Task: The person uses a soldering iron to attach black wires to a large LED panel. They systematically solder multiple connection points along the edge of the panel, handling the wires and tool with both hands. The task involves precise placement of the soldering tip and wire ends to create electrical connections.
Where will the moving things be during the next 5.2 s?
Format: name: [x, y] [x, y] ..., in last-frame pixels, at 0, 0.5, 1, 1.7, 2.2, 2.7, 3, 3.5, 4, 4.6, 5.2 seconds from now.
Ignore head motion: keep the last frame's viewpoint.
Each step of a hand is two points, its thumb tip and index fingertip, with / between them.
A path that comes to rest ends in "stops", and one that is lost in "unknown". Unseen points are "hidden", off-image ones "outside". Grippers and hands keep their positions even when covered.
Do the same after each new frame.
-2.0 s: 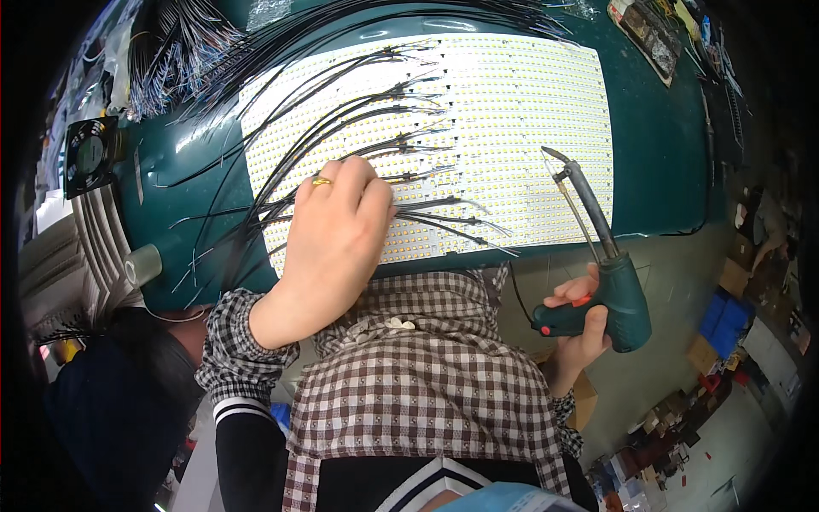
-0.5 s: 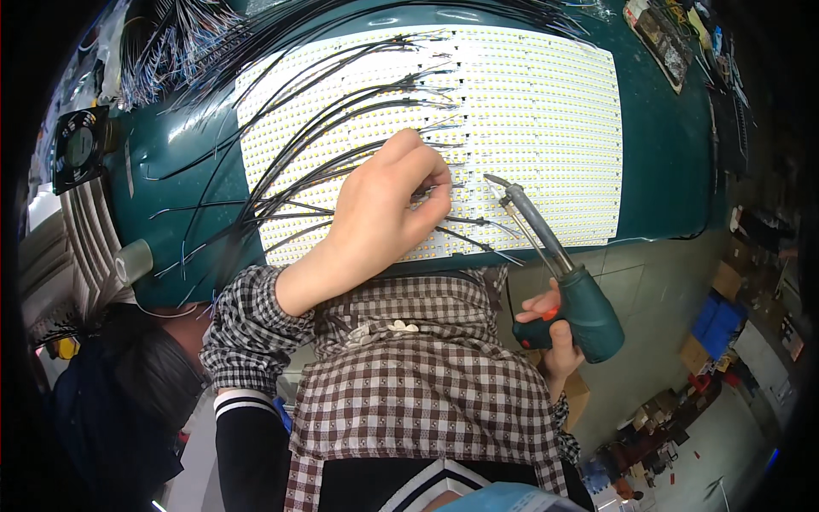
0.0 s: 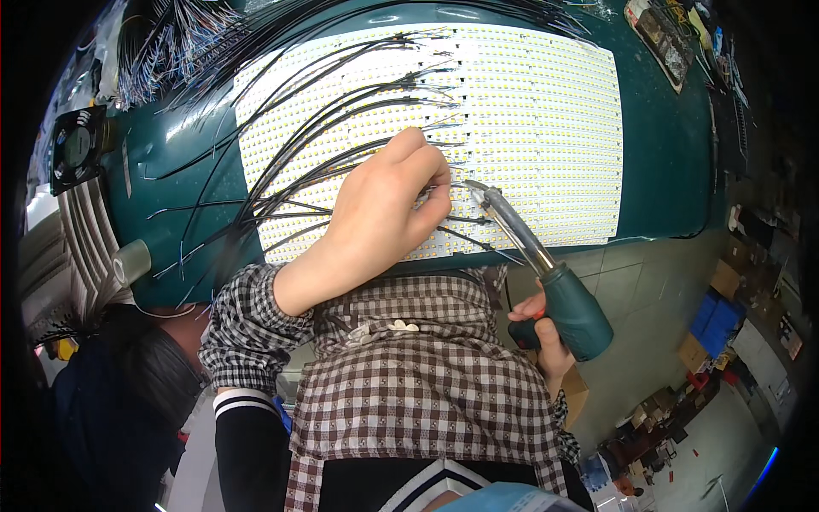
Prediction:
green soldering gun: [563, 289] [567, 291] [575, 290] [578, 287] [565, 286] [563, 283] [571, 286] [599, 290] [608, 285] [604, 287] [587, 290]
black wire with stripped ends: [320, 209] [320, 209] [320, 209] [320, 209] [320, 209] [320, 209] [320, 209] [320, 209] [322, 200] [309, 197] [303, 195]
right hand: [537, 323]/[540, 277] [542, 323]/[541, 276] [553, 322]/[553, 273] [555, 322]/[554, 274] [541, 320]/[543, 274] [536, 319]/[540, 274] [548, 321]/[547, 274] [577, 320]/[570, 280] [589, 317]/[582, 268] [587, 319]/[580, 272] [567, 324]/[564, 274]

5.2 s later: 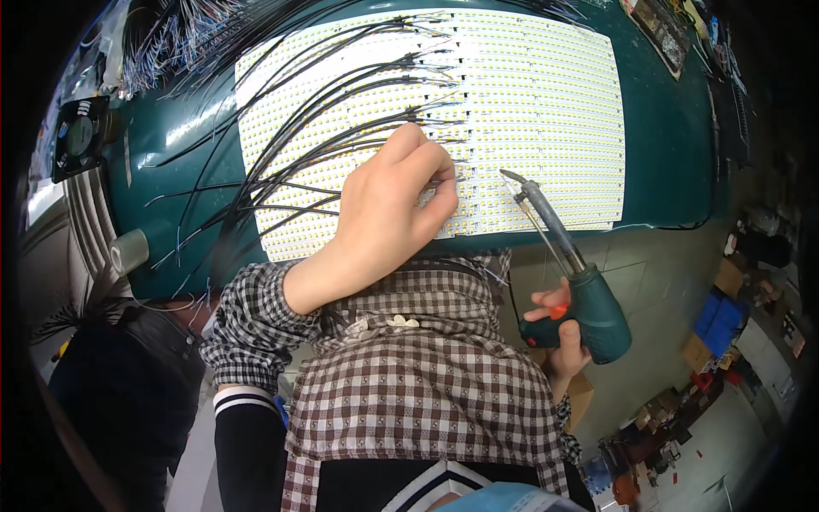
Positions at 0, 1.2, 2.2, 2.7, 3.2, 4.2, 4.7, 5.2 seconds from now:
green soldering gun: [590, 291] [572, 288] [578, 286] [569, 285] [575, 286] [623, 289] [617, 287] [601, 294]
black wire with stripped ends: [326, 212] [326, 212] [326, 212] [326, 212] [326, 212] [332, 185] [327, 184] [323, 185]
right hand: [569, 324]/[567, 275] [544, 322]/[547, 275] [556, 325]/[554, 272] [544, 321]/[547, 272] [548, 321]/[549, 273] [605, 317]/[598, 270] [598, 320]/[590, 272] [582, 327]/[578, 277]

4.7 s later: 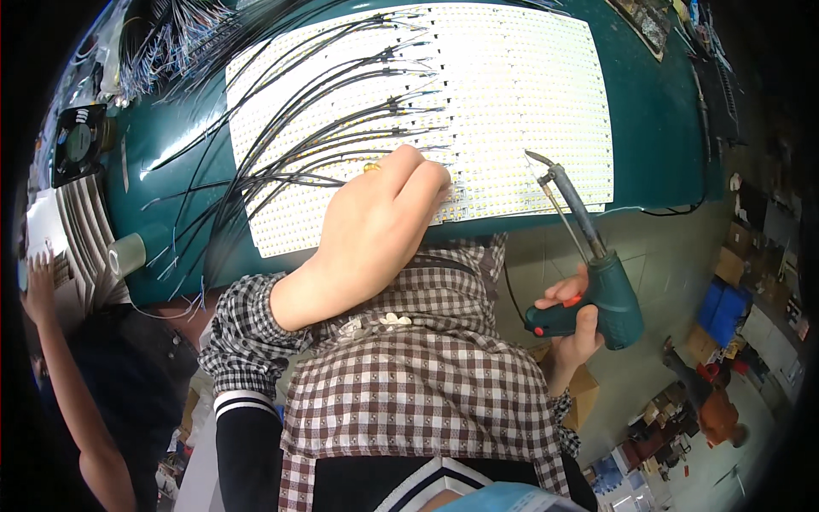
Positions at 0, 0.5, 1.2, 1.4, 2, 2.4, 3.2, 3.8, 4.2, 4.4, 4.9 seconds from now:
green soldering gun: [608, 276] [592, 284] [565, 287] [560, 286] [556, 286] [565, 287] [576, 287] [560, 286] [555, 285] [560, 288] [606, 266]
black wire with stripped ends: [314, 183] [309, 184] [305, 184] [305, 185] [305, 184] [305, 184] [311, 185] [309, 184] [308, 185] [307, 185] [297, 179]
right hand: [589, 311]/[581, 263] [573, 318]/[568, 269] [541, 326]/[542, 275] [535, 326]/[537, 276] [531, 325]/[533, 284] [541, 323]/[542, 273] [555, 319]/[551, 271] [535, 326]/[538, 275] [528, 322]/[532, 283] [535, 324]/[537, 275] [596, 299]/[579, 251]

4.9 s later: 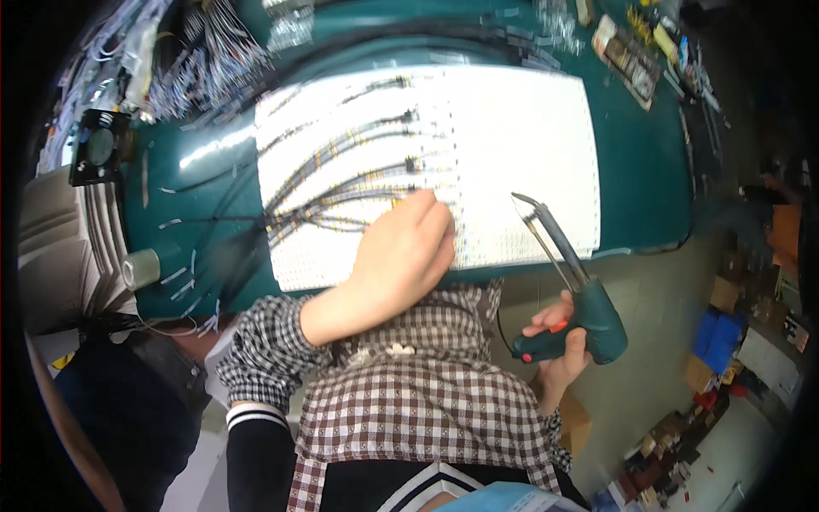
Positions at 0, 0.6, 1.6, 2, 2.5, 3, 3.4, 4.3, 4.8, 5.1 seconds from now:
green soldering gun: [590, 302] [647, 281] [644, 303] [633, 296] [626, 303] [595, 306] [561, 323] [556, 324] [554, 324] [548, 325]
black wire with stripped ends: hidden hidden [356, 98] [342, 160] [346, 179] [301, 214] stops
black wire with stripped ends: hidden hidden [361, 92] [363, 145] [375, 143] stops
left hand: [442, 235]/[438, 230] [468, 14]/[458, 10] [475, 113]/[490, 103] [463, 235]/[488, 208] [461, 233]/[462, 226] [431, 242]/[428, 237] stops
right hand: [581, 331]/[565, 290] [653, 312]/[625, 271] [643, 327]/[622, 289] [634, 323]/[611, 283] [627, 330]/[602, 293] [591, 340]/[568, 301] [548, 356]/[540, 319] [538, 355]/[533, 317] [534, 357]/[532, 316] [529, 358]/[528, 317]

